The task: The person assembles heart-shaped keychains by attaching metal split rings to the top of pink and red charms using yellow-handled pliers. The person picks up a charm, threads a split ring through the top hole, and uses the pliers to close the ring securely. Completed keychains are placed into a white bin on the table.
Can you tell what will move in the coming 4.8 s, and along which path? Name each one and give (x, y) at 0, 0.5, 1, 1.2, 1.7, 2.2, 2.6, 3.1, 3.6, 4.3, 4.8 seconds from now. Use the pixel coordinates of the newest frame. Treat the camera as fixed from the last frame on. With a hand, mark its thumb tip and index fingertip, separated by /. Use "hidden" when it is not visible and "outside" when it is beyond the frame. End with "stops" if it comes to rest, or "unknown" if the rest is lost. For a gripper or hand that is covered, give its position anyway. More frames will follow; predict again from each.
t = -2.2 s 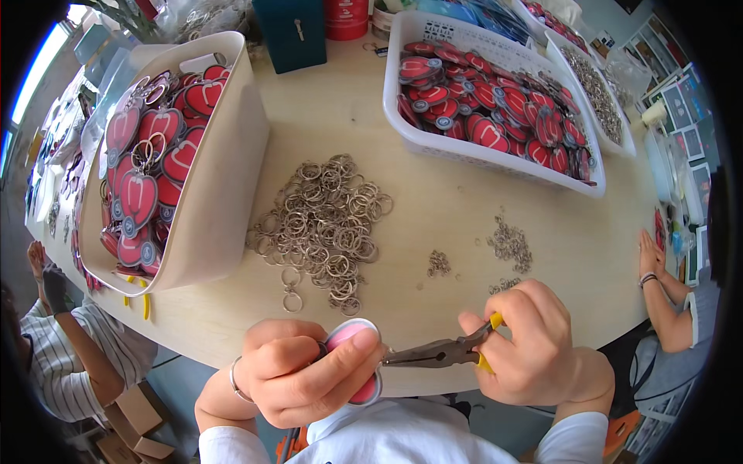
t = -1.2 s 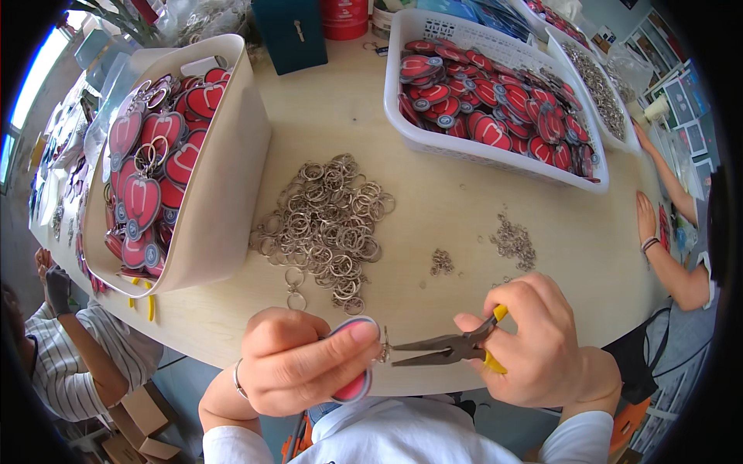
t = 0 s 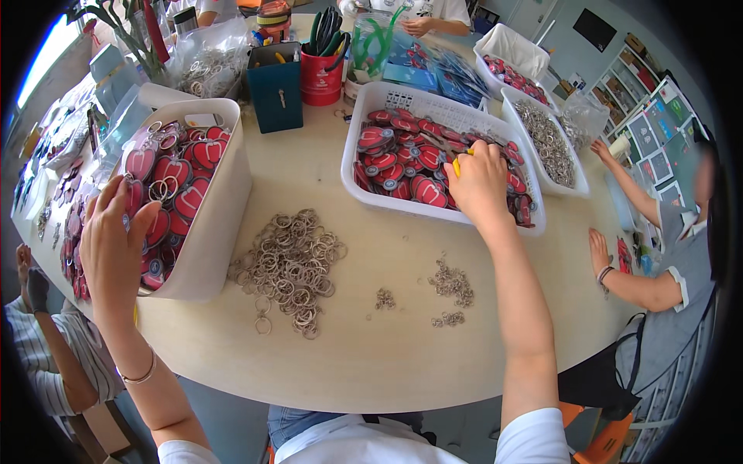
yellow-handled pliers: (461, 160) (459, 167) (416, 298) (441, 256) (424, 256) (431, 271) (425, 309) (430, 279) (420, 265) (408, 274) (411, 290)
red heart charm: (131, 197) (134, 218) stops
red heart charm: hidden hidden (375, 295) (364, 289) (361, 294) (364, 308) (355, 334) (346, 330) (354, 310) (352, 311) (364, 322)
small silver jump ring: hidden hidden hidden hidden hidden (396, 294) (385, 316) (392, 308) (389, 295) (376, 309) (374, 312)
left hand: (137, 199)/(119, 183) (284, 266)/(279, 243) (368, 278)/(385, 291) (364, 280)/(374, 284) (366, 288)/(372, 288) (371, 298)/(379, 296) (375, 309)/(381, 321) (370, 315)/(371, 315) (370, 312)/(369, 275) (366, 318)/(360, 305) (352, 323)/(362, 305)
right hand: (447, 168)/(461, 169) (450, 173)/(465, 172) (394, 306)/(399, 292) (429, 276)/(439, 273) (417, 278)/(422, 271) (394, 297)/(402, 286) (398, 320)/(385, 312) (391, 313)/(395, 302) (388, 297)/(393, 295) (376, 308)/(382, 304) (377, 313)/(388, 307)

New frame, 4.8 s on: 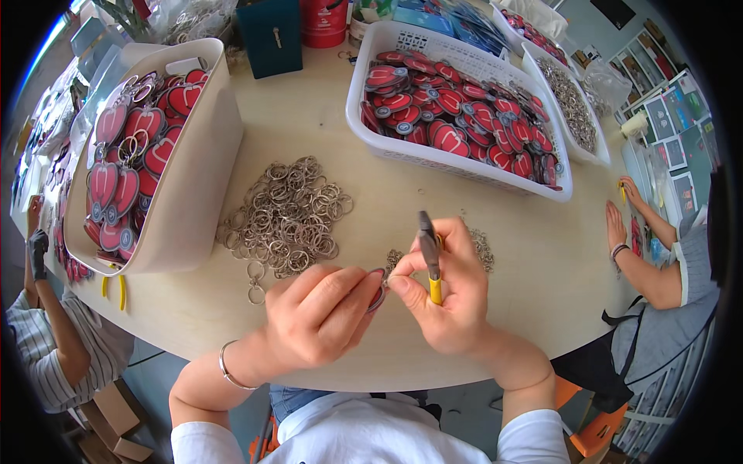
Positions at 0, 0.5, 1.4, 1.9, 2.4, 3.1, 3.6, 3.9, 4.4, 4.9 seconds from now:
yellow-handled pliers: (431, 256) (402, 278) (351, 199) (416, 194) (421, 229) (412, 226) (436, 297) (435, 322) (421, 333) (420, 334)
red heart charm: (374, 293) (377, 303) (341, 282) (351, 286) (360, 300) (359, 307) (350, 319) (349, 326) (343, 323) (340, 323)
silver key ring with chain: hidden hidden hidden (388, 224) (389, 278) (374, 281) (360, 318) (360, 335) hidden hidden
small silver jump ring: (385, 282) (373, 276) (352, 265) (362, 271) (367, 281) (365, 284) (360, 314) (360, 330) stops
left hand: (358, 293)/(371, 274) (354, 299)/(368, 288) (336, 281)/(340, 269) (352, 288)/(351, 273) (353, 298)/(354, 282) (351, 302)/(348, 286) (339, 312)/(341, 302) (341, 321)/(349, 317) (330, 318)/(343, 315) (326, 319)/(341, 317)
right hand: (389, 282)/(402, 276) (401, 291)/(413, 282) (355, 221)/(359, 209) (387, 224)/(401, 229) (381, 274)/(383, 278) (366, 278)/(368, 281) (394, 343)/(417, 316) (411, 357)/(444, 332) (400, 357)/(439, 341) (404, 350)/(438, 343)

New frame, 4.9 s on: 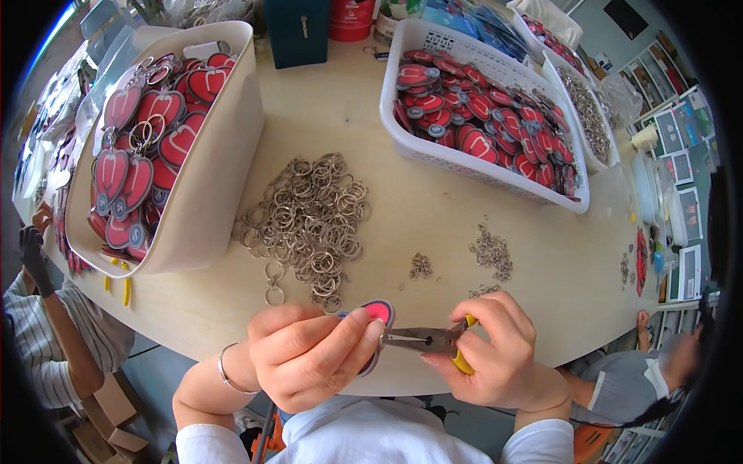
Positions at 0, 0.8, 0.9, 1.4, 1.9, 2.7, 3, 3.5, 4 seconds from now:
yellow-handled pliers: (445, 340) (442, 351) (443, 352) (444, 351) (446, 345) (460, 339) (455, 338) (452, 343) (447, 343)
red heart charm: (371, 331) (369, 332) (369, 332) (371, 330) (371, 327) (382, 342) (384, 351) (380, 358) (378, 356)
small silver jump ring: (384, 336) (382, 351) (382, 352) hidden hidden (390, 356) stops
left hand: (355, 326)/(374, 325) (356, 329)/(379, 331) (354, 330)/(377, 333) (351, 334)/(377, 340) (353, 331)/(378, 339) (354, 345)/(385, 342) (365, 347)/(388, 347) (367, 363)/(391, 347) (373, 358)/(389, 350)
right hand: (428, 356)/(462, 350) (432, 364)/(466, 359) (436, 364)/(468, 360) (449, 353)/(465, 345) (442, 349)/(458, 335) (433, 355)/(446, 329) (438, 347)/(452, 322) (445, 349)/(460, 331) (442, 346)/(459, 334)

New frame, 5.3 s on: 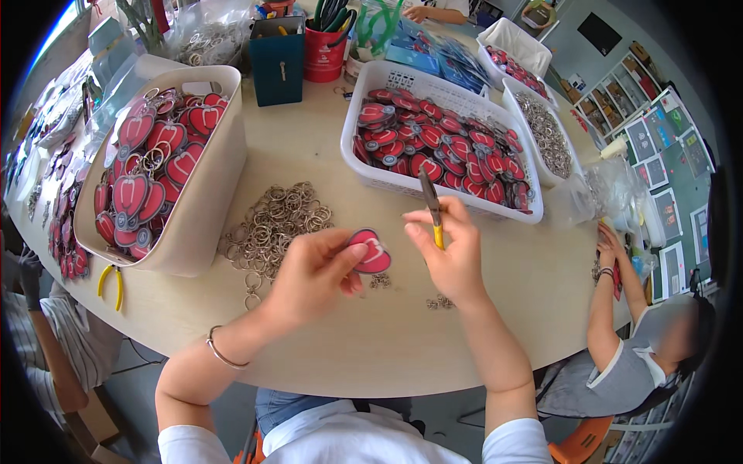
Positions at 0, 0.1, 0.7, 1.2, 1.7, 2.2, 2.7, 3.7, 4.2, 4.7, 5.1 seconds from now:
yellow-handled pliers: (433, 209) (414, 217) (405, 211) (373, 248) (370, 261) (407, 245) (397, 243) (395, 254) (359, 246) (372, 216) (427, 210)
red heart charm: (368, 253) (350, 256) (343, 262) (345, 286) (347, 293) (345, 273) (348, 273) (348, 286) (258, 232) (301, 243) (340, 284)
silver key ring with chain: hidden hidden hidden hidden hidden hidden hidden hidden hidden (355, 245) (384, 251)
small silver jump ring: hidden hidden hidden (366, 279) (365, 281) (364, 270) (370, 273) (362, 277) (288, 219) (327, 229) (363, 272)
left hand: (372, 250)/(376, 251) (350, 245)/(358, 255) (347, 257)/(355, 236) (354, 283)/(356, 276) (359, 287)/(361, 286) (358, 275)/(357, 268) (360, 278)/(354, 249) (348, 285)/(350, 274) (287, 231)/(274, 218) (319, 241)/(312, 229) (352, 284)/(350, 274)
right hand: (402, 232)/(412, 227) (418, 228)/(421, 223) (407, 226)/(411, 222) (368, 276)/(373, 272) (372, 282)/(383, 275) (365, 275)/(373, 270) (374, 275)/(381, 270) (368, 280)/(380, 276) (357, 276)/(360, 264) (363, 245)/(372, 235) (397, 248)/(410, 241)

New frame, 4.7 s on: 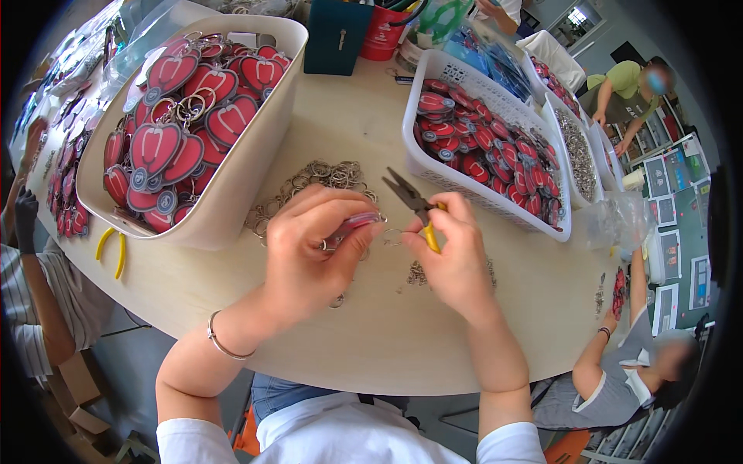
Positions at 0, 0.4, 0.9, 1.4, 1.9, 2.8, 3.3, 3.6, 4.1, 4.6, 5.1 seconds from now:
yellow-handled pliers: (420, 209) (491, 215) (505, 232) (508, 239) (519, 238) (452, 321) (447, 332) (446, 335) (438, 339) (447, 337) (449, 340)
red heart charm: (353, 229) (387, 278) (394, 294) (396, 292) (395, 291) (386, 315) (385, 322) (385, 320) (380, 321) (379, 318) (376, 311)
silver key ring with chain: (398, 237) (441, 250) (446, 269) (448, 277) (453, 278) hidden hidden hidden hidden hidden hidden
small silver jump ring: (384, 218) (414, 269) (422, 281) (422, 282) (422, 282) (409, 314) (402, 327) (402, 327) (402, 324) (405, 321) (406, 313)
left hand: (372, 229)/(369, 216) (398, 279)/(401, 269) (403, 289)/(407, 284) (404, 289)/(407, 284) (401, 293)/(408, 283) (371, 311)/(396, 312) (377, 325)/(396, 318) (382, 319)/(398, 318) (364, 326)/(394, 314) (375, 319)/(398, 318) (374, 312)/(397, 309)
right hand: (407, 237)/(418, 228) (456, 249)/(469, 244) (457, 268)/(471, 262) (457, 277)/(472, 269) (464, 279)/(480, 268) (430, 344)/(462, 331) (430, 345)/(464, 340) (427, 345)/(460, 340) (420, 343)/(436, 337) (425, 347)/(450, 347) (423, 346)/(447, 344)

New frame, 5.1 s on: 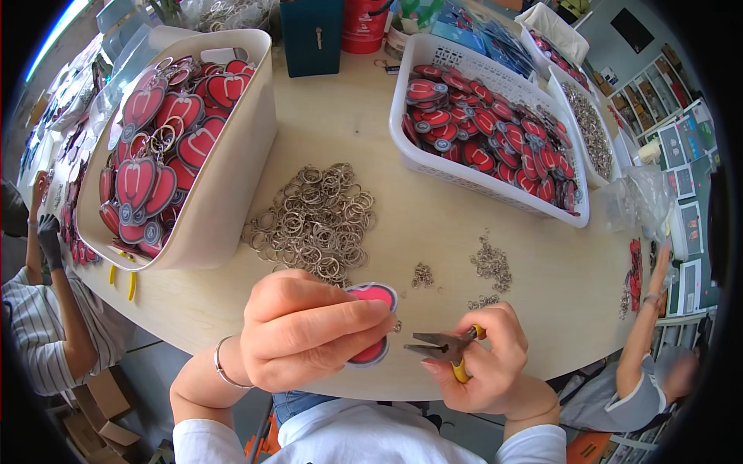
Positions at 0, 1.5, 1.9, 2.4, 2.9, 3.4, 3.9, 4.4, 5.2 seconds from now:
yellow-handled pliers: (454, 348) (446, 344) (448, 346) (450, 347) (505, 198) (513, 108) (446, 262) (408, 270) (432, 232)
red heart charm: (368, 324) (371, 354) (364, 334) (360, 333) (213, 243) (121, 164) (122, 172) stops
red heart charm: hidden hidden hidden hidden hidden hidden (387, 256) (361, 241) (374, 277)
small silver jump ring: (397, 326) (393, 356) (391, 346) (391, 340) hidden hidden hidden hidden hidden
left hand: (367, 324)/(383, 325) (367, 342)/(390, 340) (355, 340)/(380, 334) (355, 330)/(380, 337) (218, 240)/(216, 218) (129, 154)/(115, 130) (381, 236)/(397, 266) (366, 238)/(373, 240) (391, 290)/(383, 280)
right hand: (426, 355)/(452, 352) (436, 350)/(447, 328) (433, 356)/(457, 349) (440, 360)/(469, 359) (478, 230)/(507, 225) (502, 123)/(506, 122) (423, 285)/(434, 277) (406, 297)/(414, 287) (404, 277)/(409, 272)

